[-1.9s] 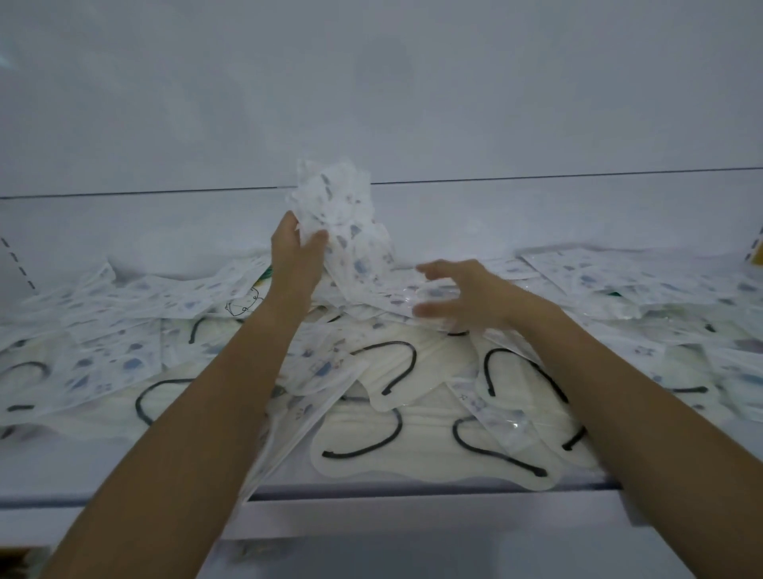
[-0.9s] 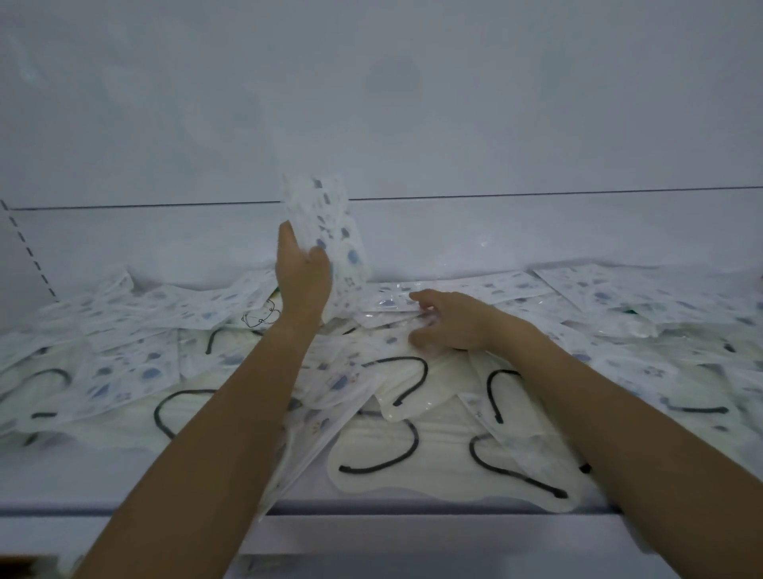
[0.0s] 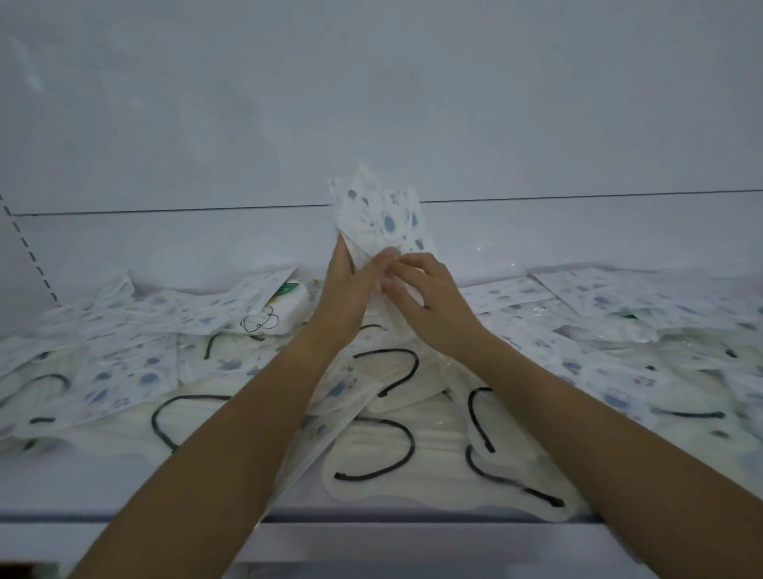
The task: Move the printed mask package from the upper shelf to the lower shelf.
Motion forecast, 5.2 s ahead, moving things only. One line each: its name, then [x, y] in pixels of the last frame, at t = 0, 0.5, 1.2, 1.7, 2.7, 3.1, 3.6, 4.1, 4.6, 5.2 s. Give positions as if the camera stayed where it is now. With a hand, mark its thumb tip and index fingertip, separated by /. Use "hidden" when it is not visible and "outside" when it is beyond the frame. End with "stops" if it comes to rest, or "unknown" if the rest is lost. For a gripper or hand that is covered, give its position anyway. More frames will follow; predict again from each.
stack of printed mask packages: [381, 233] [404, 255] [357, 218] [350, 253] [298, 307] [180, 328] [77, 371] [50, 365] [67, 404] [76, 411]
left hand: [390, 247]/[381, 218] [410, 271]/[401, 248] [354, 229]/[342, 204] [347, 261]/[337, 239] [274, 326]/[283, 303] [130, 349]/[151, 316] [47, 415]/[69, 366] [21, 381]/[17, 326] [37, 401]/[30, 325] [33, 396]/[35, 327]
right hand: [386, 279]/[378, 264] [424, 273]/[447, 257] [497, 290]/[501, 298] [496, 268]/[502, 278] [412, 307]/[407, 290] [287, 235]/[255, 229] [116, 300]/[216, 275] [222, 379]/[281, 321] [327, 361]/[307, 344] [92, 324]/[57, 295]

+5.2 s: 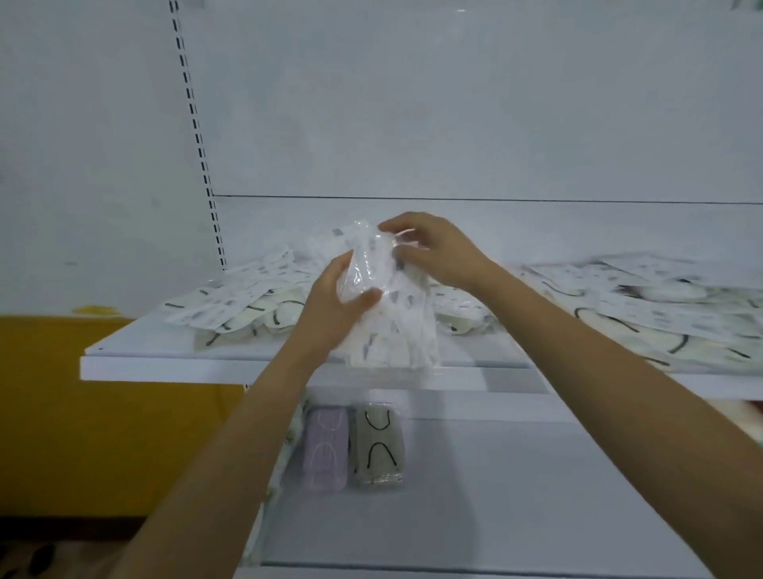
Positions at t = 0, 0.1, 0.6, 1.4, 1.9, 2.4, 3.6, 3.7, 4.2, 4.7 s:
stack of printed mask packages: [387, 298] [369, 303] [313, 296] [287, 252] [281, 241] [263, 239] [182, 240] [178, 242] [150, 233] [118, 238]
bunch of printed mask packages: hidden hidden hidden [373, 270] [367, 275] [403, 269] [313, 219] [321, 238] [308, 240] [225, 308]
left hand: [380, 283]/[365, 249] [360, 291]/[332, 238] [304, 278]/[287, 251] [287, 251]/[237, 197] [281, 237]/[253, 191] [258, 235]/[252, 204] [181, 242]/[167, 214] [179, 242]/[163, 215] [149, 237]/[126, 209] [117, 239]/[91, 214]
right hand: [401, 248]/[380, 231] [432, 241]/[429, 224] [492, 270]/[481, 272] [370, 250]/[378, 233] [364, 273]/[365, 246] [399, 262]/[420, 248] [317, 212]/[310, 211] [317, 237]/[312, 240] [306, 239]/[293, 229] [213, 307]/[185, 293]

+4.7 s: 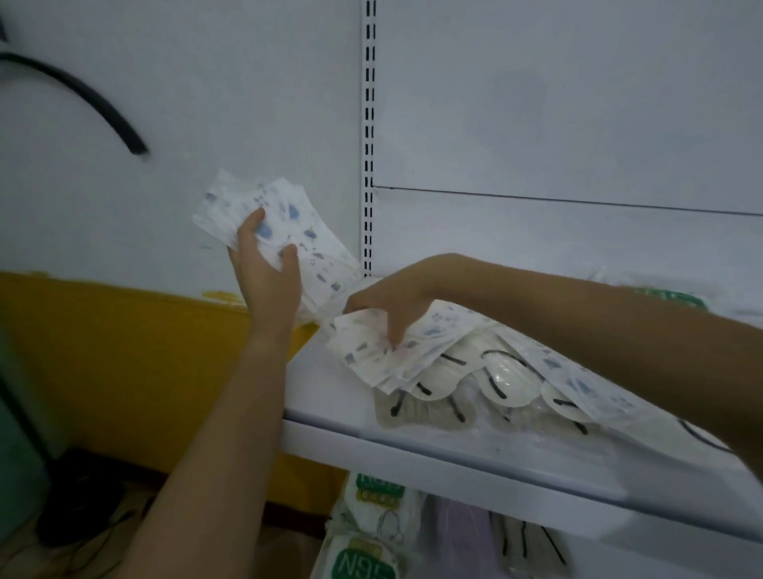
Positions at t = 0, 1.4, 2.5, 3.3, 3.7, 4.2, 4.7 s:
stack of printed mask packages: [286, 241] [334, 231] [312, 230] [567, 322] outside outside outside
bunch of printed mask packages: [399, 344] [468, 299] [466, 253] hidden hidden hidden hidden
left hand: [286, 243]/[261, 209] [330, 232]/[309, 198] [307, 231]/[282, 199] [554, 311]/[522, 251] outside outside outside
right hand: [390, 344]/[349, 316] [462, 304]/[450, 292] [464, 242]/[455, 223] [587, 281]/[603, 256] outside outside outside

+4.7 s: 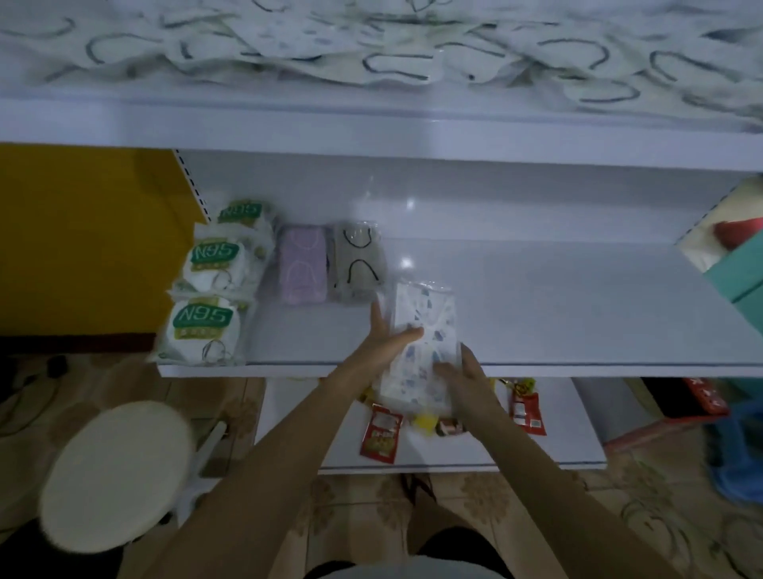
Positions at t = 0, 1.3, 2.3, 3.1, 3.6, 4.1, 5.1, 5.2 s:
stack of printed mask packages: [420, 346] [410, 265] stops
stack of printed mask packages: [303, 38] [303, 38] [303, 38] outside outside outside outside outside
left hand: [423, 327]/[374, 297] [405, 298]/[400, 271] [221, 4]/outside outside outside outside outside outside
right hand: [433, 364]/[432, 342] [425, 274]/[439, 255] outside outside outside [341, 20]/[350, 12] outside outside

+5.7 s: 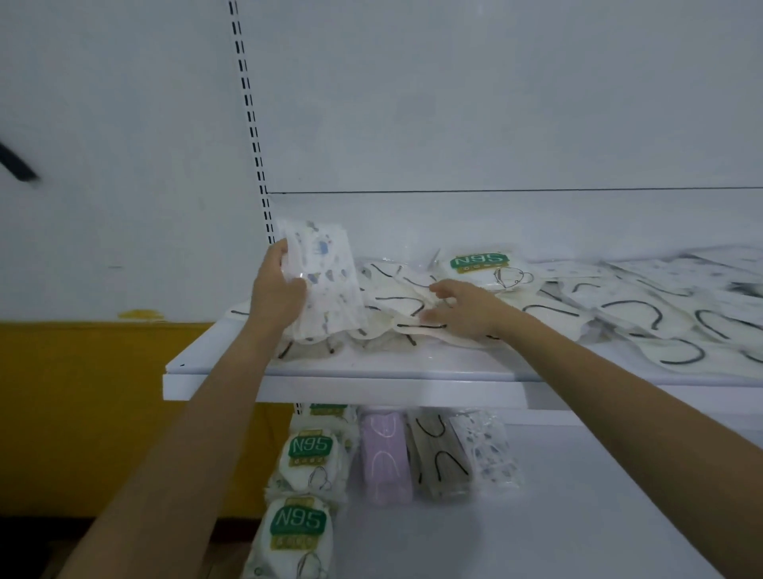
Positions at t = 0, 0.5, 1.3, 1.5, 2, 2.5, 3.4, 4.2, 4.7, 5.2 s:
stack of printed mask packages: [322, 281] [331, 239] [535, 241] [533, 239] [490, 231] [508, 236] [698, 220] [662, 238] stops
left hand: [299, 282]/[294, 243] [306, 248]/[301, 204] [503, 253]/[504, 214] [503, 249]/[504, 212] [469, 248]/[454, 211] [479, 251]/[472, 210] [681, 212]/[648, 177] [636, 241]/[621, 205] stops
right hand: [417, 314]/[427, 289] [428, 299]/[424, 291] [547, 277]/[537, 259] [571, 275]/[556, 257] [536, 254]/[534, 257] [591, 220]/[580, 204] [682, 204]/[672, 216] outside [731, 243]/[709, 225] [697, 270]/[679, 241]

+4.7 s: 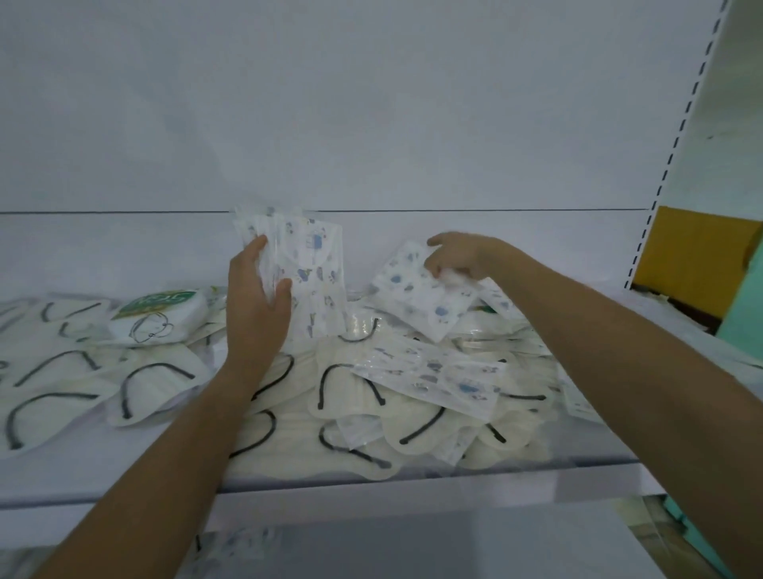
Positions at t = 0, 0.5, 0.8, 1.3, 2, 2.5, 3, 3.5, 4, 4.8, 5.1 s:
stack of printed mask packages: [300, 275] [303, 275] [305, 277] [339, 229] [430, 259] [308, 314] [239, 464] [269, 521] outside outside outside
left hand: [280, 281]/[256, 237] [283, 280]/[262, 239] [283, 278]/[261, 235] [315, 230]/[299, 180] [403, 218]/[378, 198] [265, 339]/[223, 280] [170, 493]/[124, 422] [194, 555]/[147, 456] outside/[180, 500] outside outside
right hand: [433, 274]/[432, 251] [406, 303]/[408, 268] [504, 251]/[493, 247] [526, 296]/[533, 278] [470, 256]/[464, 245] [349, 293]/[415, 268] [279, 412]/[315, 357] [317, 441]/[371, 371] [305, 539]/[340, 450] outside outside

